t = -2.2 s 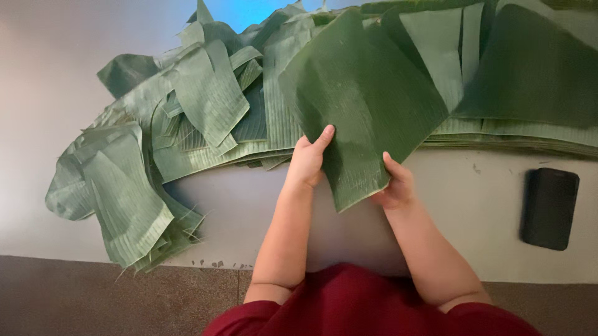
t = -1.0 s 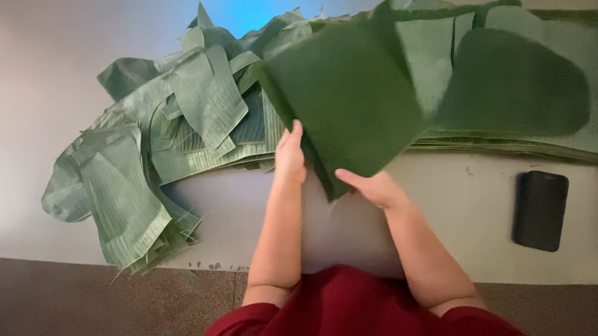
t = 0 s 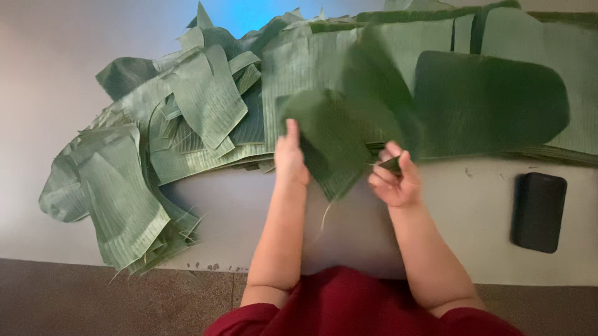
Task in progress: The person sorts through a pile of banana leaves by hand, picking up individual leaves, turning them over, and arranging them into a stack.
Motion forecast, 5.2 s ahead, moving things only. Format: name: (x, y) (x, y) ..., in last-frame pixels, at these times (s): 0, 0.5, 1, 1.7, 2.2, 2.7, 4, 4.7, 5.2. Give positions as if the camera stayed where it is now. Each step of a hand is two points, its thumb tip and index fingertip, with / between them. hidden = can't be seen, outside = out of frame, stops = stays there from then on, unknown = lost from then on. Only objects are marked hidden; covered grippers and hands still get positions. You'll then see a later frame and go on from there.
dark green banana leaf: (329, 138) (290, 110) (311, 108) (297, 114) (351, 120) (338, 150) (351, 151) (348, 133) (333, 84)
left hand: (290, 119)/(299, 127) (273, 117)/(277, 130) (299, 123)/(304, 113) (291, 126)/(274, 133) (327, 133)/(329, 123) (306, 126)/(313, 124) (332, 138)/(338, 132) (329, 134)/(327, 114) (300, 148)/(295, 132)
right hand: (407, 152)/(399, 156) (378, 171)/(374, 174) (373, 143)/(354, 151) (399, 155)/(391, 155) (328, 183)/(333, 189) (405, 163)/(398, 170) (385, 152)/(387, 158) (439, 161)/(422, 153) (403, 124)/(396, 124)

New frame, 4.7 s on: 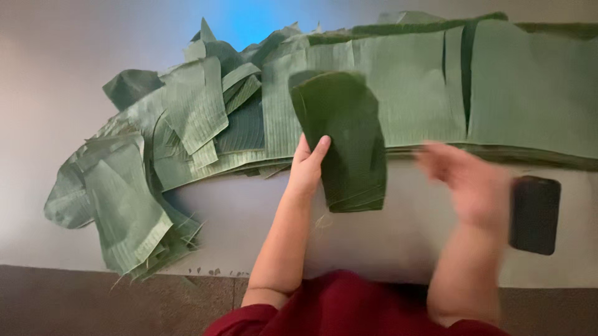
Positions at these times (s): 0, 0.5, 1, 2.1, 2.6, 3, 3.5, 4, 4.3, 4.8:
dark green banana leaf: (344, 140) (326, 92) (116, 201) (116, 207) stops
pale green banana leaf: (388, 84) (388, 84) (388, 84) (337, 128) (362, 161) (375, 112) (360, 127) (354, 120) (343, 129) (342, 106)
left hand: (326, 141)/(323, 121) (297, 155)/(291, 140) (142, 216)/(133, 216) (355, 182)/(340, 124) (334, 161)/(333, 141) (315, 141)/(300, 121) (311, 141)/(316, 137) (312, 143)/(315, 140) (300, 135)/(304, 131) (275, 130)/(289, 128)
right hand: (433, 166)/(417, 159) (398, 130)/(391, 130) (344, 150)/(347, 137) (400, 135)/(380, 137) (392, 160)/(406, 125) (426, 134)/(417, 119) (378, 153)/(371, 151) (372, 168)/(367, 166) (400, 156)/(393, 163) (354, 173)/(353, 172)

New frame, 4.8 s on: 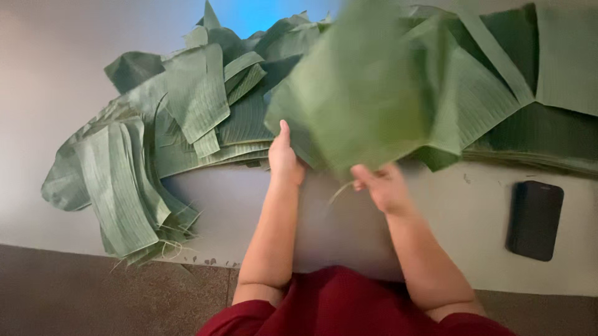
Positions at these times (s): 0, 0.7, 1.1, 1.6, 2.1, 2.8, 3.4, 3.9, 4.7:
pale green banana leaf: (355, 98) (321, 107) (251, 111) (363, 119) (364, 112) (259, 117) (348, 118) (353, 113) (271, 120)
left hand: (281, 121)/(295, 121) (305, 129)/(306, 119) (236, 123)/(243, 120) (310, 129)/(312, 126) (306, 129)/(312, 128) (249, 128)/(257, 133) (311, 131)/(314, 125) (309, 130)/(315, 130) (251, 133)/(263, 130)
right hand: (359, 169)/(358, 168) (434, 142)/(410, 143) (482, 156)/(444, 165) (328, 176)/(330, 179) (371, 152)/(369, 159) (411, 163)/(400, 173) (343, 167)/(343, 164) (375, 158)/(364, 159) (437, 160)/(420, 156)

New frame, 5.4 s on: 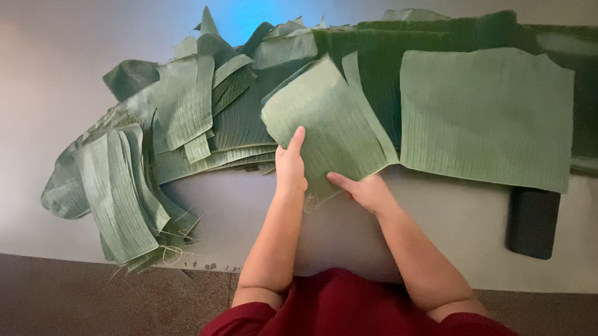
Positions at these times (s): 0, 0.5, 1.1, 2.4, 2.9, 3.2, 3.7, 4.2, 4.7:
pale green banana leaf: (322, 126) (293, 107) (121, 178) (342, 129) (310, 129) (244, 120) (253, 121) (119, 161) (130, 195)
long narrow banana leaf strip: (366, 105) (388, 94) (421, 84) (403, 88) stops
small curled banana leaf scrap: hidden hidden hidden hidden (378, 143) (414, 160) (360, 152) (442, 141) (397, 131)
left hand: (297, 129)/(298, 124) (276, 127)/(278, 121) (131, 212)/(137, 186) (330, 148)/(328, 137) (307, 133)/(303, 123) (231, 128)/(245, 115) (236, 134)/(247, 119) (122, 179)/(129, 172) (119, 206)/(67, 194)
right hand: (332, 173)/(339, 160) (399, 137)/(376, 144) (424, 131)/(408, 133) (373, 159)/(361, 154) (411, 148)/(406, 160) (428, 131)/(416, 141) (348, 171)/(340, 175) (433, 142)/(424, 142) (388, 142)/(385, 128)

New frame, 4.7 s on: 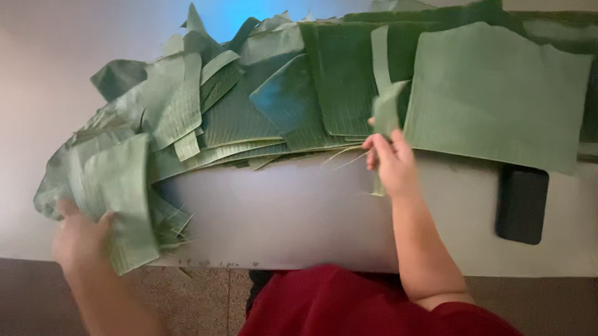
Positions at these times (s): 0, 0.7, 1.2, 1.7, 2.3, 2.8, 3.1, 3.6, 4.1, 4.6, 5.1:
pale green banana leaf: (120, 201) (112, 213) stops
wide rectangular banana leaf piece: (498, 96) (498, 96) (412, 129) (316, 74) (312, 86) (346, 95) (343, 92) (349, 92) (364, 100) (354, 94) (336, 101)
long narrow banana leaf strip: (381, 65) (346, 87) (246, 266) (327, 212) (568, 185) hidden hidden hidden hidden hidden hidden
small curled banana leaf scrap: (385, 126) (377, 92) (270, 176) (331, 149) hidden hidden hidden hidden hidden hidden hidden
left hand: (111, 212)/(58, 201) (330, 144)/(331, 135) (319, 144)/(327, 141) (284, 128)/(288, 120) (275, 130)/(278, 124) (293, 142)/(279, 121) (295, 142)/(294, 127) (308, 136)/(310, 127) (350, 149)/(344, 132) (321, 141)/(321, 123) (299, 125)/(302, 125)
right hand: (377, 137)/(373, 123) (383, 132)/(392, 120) (311, 197)/(305, 185) (323, 170)/(320, 166) outside unknown

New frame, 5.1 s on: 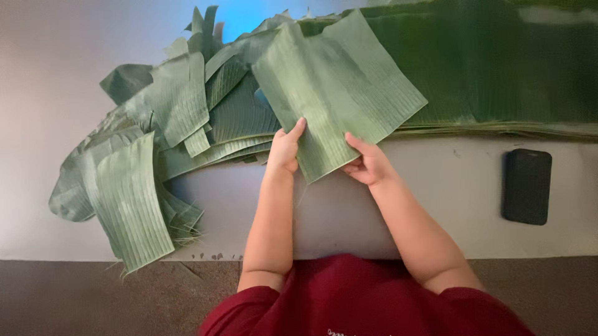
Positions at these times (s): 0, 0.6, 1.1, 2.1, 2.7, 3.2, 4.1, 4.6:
wide rectangular banana leaf piece: (336, 93) (278, 108) (313, 103) (359, 101) (351, 97) (239, 119) (329, 113) (236, 117)
left hand: (300, 118)/(302, 118) (273, 117)/(279, 120) (296, 119)/(298, 116) (311, 132)/(313, 123) (317, 142)/(318, 131) (221, 124)/(234, 118) (305, 125)/(309, 121) (226, 126)/(238, 109)
right hand: (351, 134)/(342, 133) (376, 162)/(368, 165) (357, 138)/(351, 131) (391, 120)/(391, 114) (393, 118)/(392, 114) (474, 109)/(473, 109) (368, 143)/(364, 142) (336, 158)/(330, 153)

